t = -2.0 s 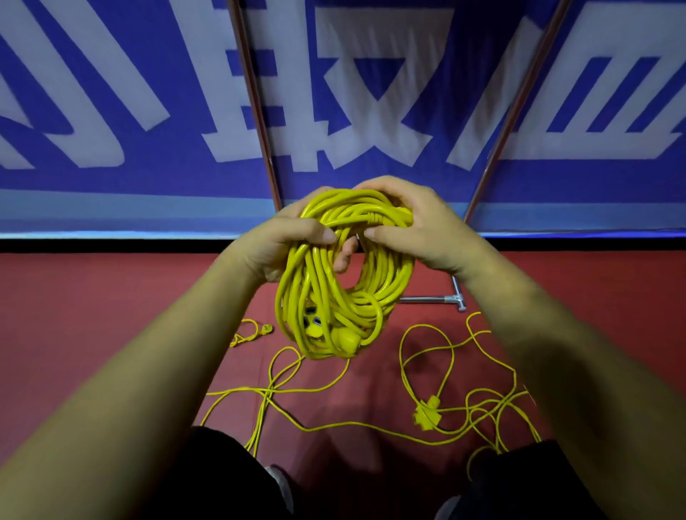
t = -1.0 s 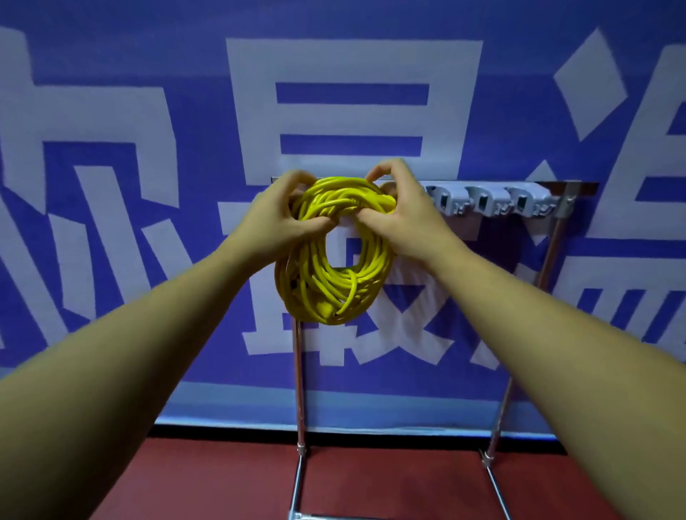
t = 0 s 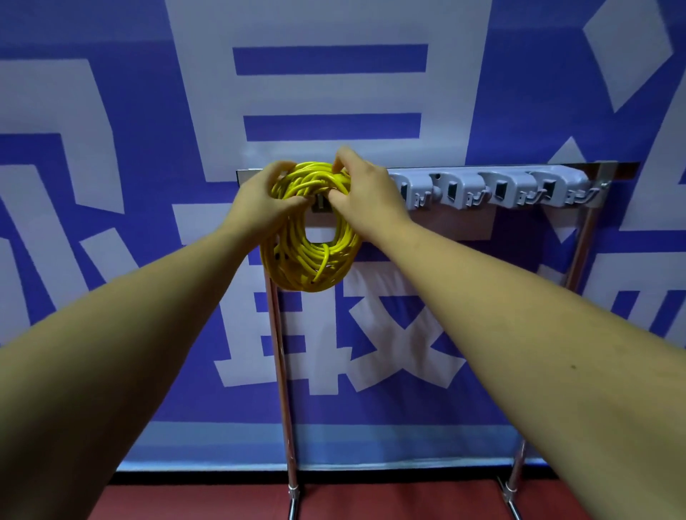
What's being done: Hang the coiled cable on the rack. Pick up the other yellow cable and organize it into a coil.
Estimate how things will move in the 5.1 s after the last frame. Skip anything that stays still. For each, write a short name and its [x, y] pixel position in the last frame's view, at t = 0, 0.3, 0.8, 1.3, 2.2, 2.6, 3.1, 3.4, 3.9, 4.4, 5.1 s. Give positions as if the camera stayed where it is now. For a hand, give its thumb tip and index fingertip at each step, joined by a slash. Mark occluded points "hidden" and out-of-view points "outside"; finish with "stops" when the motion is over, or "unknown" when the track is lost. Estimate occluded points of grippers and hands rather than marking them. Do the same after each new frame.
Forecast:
coiled yellow cable bundle: [312, 232] [312, 236] [314, 235] [307, 232] [311, 237] [313, 239] [311, 261] stops
left hand: [311, 196]/[297, 164] [313, 200]/[296, 164] [317, 179]/[302, 178] [316, 182]/[303, 176] [319, 197]/[304, 165] [304, 190]/[284, 160] [332, 389]/[314, 359] outside outside outside outside
right hand: [335, 189]/[338, 173] [323, 196]/[335, 179] [330, 180]/[346, 178] [339, 185]/[346, 194] [347, 193]/[353, 182] [367, 203]/[381, 184] [450, 384]/[467, 355] outside/[501, 497] outside outside outside

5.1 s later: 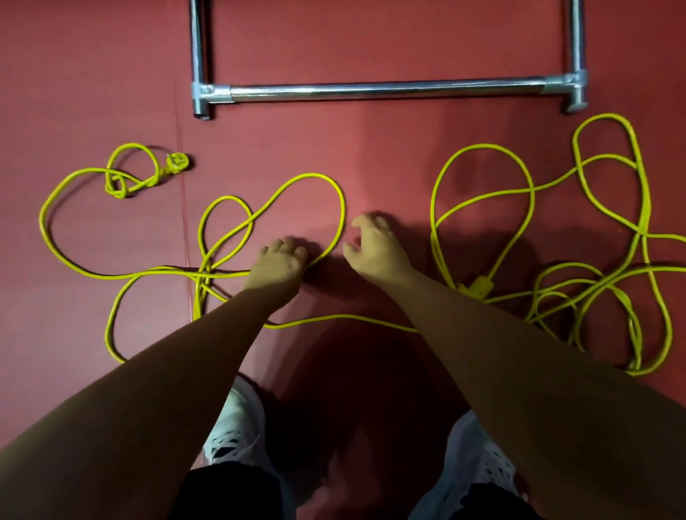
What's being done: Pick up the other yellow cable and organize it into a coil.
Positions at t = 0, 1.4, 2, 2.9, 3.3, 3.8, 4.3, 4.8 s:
long yellow extension cord: [338, 316] hidden outside hidden outside hidden hidden hidden

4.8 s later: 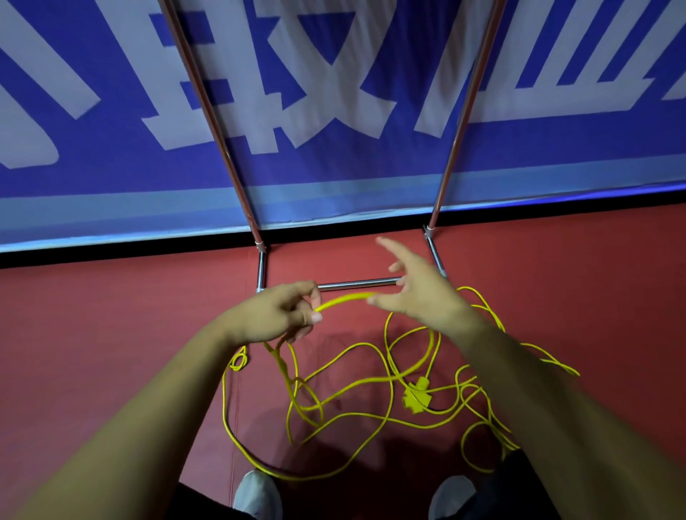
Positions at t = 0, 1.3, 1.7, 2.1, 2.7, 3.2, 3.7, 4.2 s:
long yellow extension cord: [359, 382] [359, 369] [376, 388] [380, 390] [323, 389] [304, 397] [302, 409] [296, 383]
left hand: [318, 315]/[312, 311] [279, 249]/[279, 274] [313, 309]/[295, 316] [288, 301]/[280, 304] [249, 325]/[246, 331] [224, 371]/[216, 375] [236, 370]/[237, 374] [254, 331]/[251, 344]
right hand: [366, 300]/[375, 240] [399, 299]/[389, 309] [352, 282]/[348, 291] [385, 306]/[398, 276] [311, 325]/[307, 335] [265, 347]/[273, 357] [275, 353]/[281, 361] [266, 304]/[262, 303]

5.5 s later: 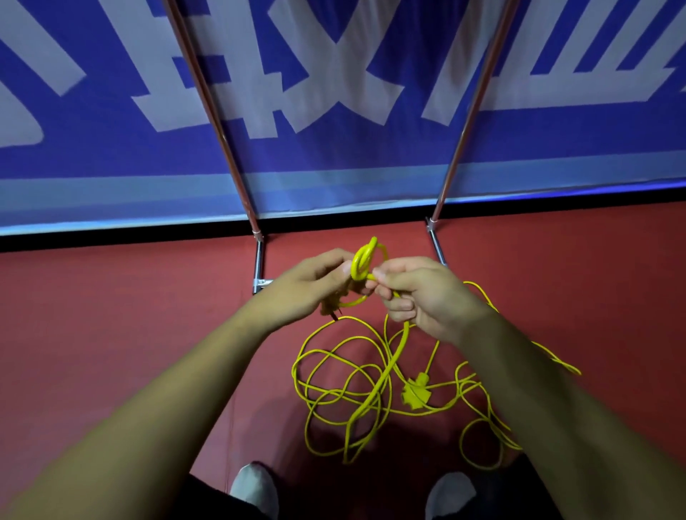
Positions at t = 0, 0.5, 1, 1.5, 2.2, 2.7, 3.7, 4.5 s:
long yellow extension cord: [381, 381] [370, 366] [361, 359] [361, 361] [364, 365] [365, 361] [364, 366] [371, 367]
left hand: [352, 264]/[365, 274] [323, 235]/[321, 250] [336, 253]/[334, 262] [311, 245]/[317, 257] [323, 249]/[316, 259] [311, 233]/[303, 232] [308, 240]/[315, 238] [322, 248]/[324, 253]
right hand: [372, 275]/[368, 289] [361, 244]/[362, 253] [355, 258]/[367, 266] [358, 252]/[354, 259] [344, 266]/[355, 283] [368, 239]/[364, 256] [348, 265]/[362, 284] [349, 266]/[373, 282]

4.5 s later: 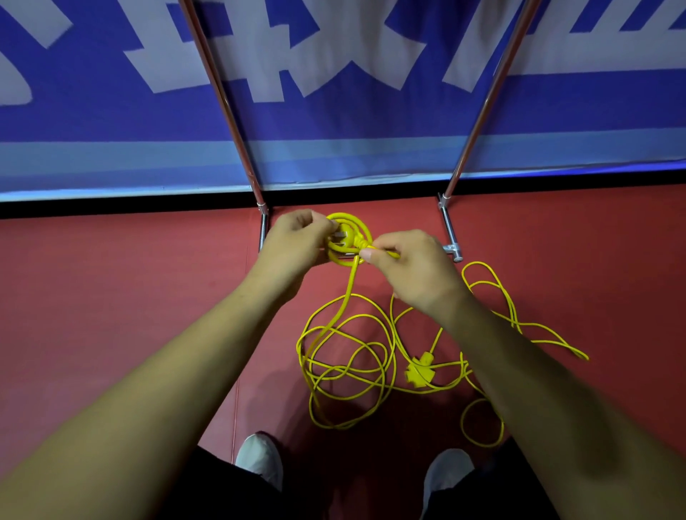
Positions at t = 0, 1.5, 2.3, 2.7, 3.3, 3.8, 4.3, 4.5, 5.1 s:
long yellow extension cord: [381, 354] [380, 355] [379, 361] [372, 363] [368, 366] [370, 364] [371, 366] [373, 366] [377, 364]
left hand: [332, 227]/[334, 233] [362, 281]/[365, 284] [331, 276]/[341, 285] [284, 192]/[278, 217] [220, 164]/[225, 196] [276, 192]/[293, 211] [270, 182]/[296, 189] [297, 204]/[314, 225] [317, 253]/[312, 265]
right hand: [361, 248]/[386, 265] [402, 206]/[393, 213] [397, 237]/[390, 241] [378, 245]/[387, 257] [413, 239]/[422, 252] [385, 254]/[370, 251] [340, 302]/[311, 296] [339, 277]/[331, 278] [382, 235]/[385, 239]

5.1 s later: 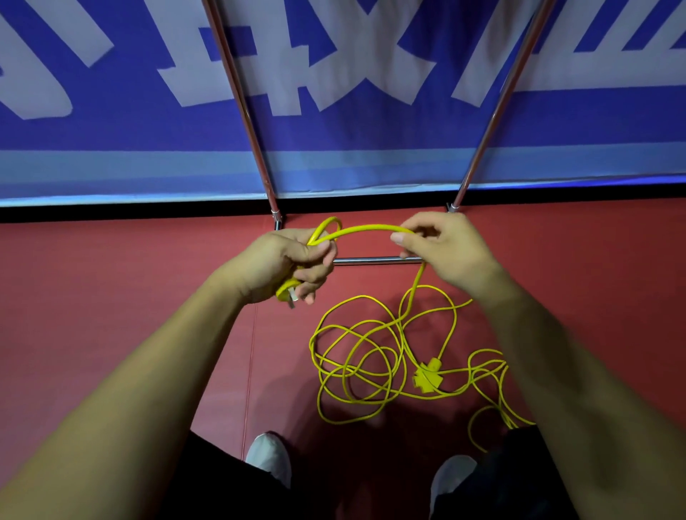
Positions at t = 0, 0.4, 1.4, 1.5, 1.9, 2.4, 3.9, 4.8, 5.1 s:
long yellow extension cord: [388, 356] [380, 350] [378, 339] [384, 341] [372, 342] [385, 349] [398, 340] [383, 346] [383, 348]
left hand: [335, 251]/[330, 263] [321, 228]/[301, 243] [252, 169]/[265, 203] [248, 171]/[264, 203] [241, 170]/[256, 202] [250, 168]/[271, 203] [290, 186]/[296, 212] [248, 172]/[265, 192] [256, 170]/[267, 189]
right hand: [394, 238]/[397, 241] [373, 228]/[349, 237] [366, 268]/[363, 282] [358, 278]/[354, 297] [388, 246]/[372, 245] [360, 283]/[359, 292] [392, 240]/[393, 250] [373, 261]/[373, 271] [347, 283]/[351, 294]

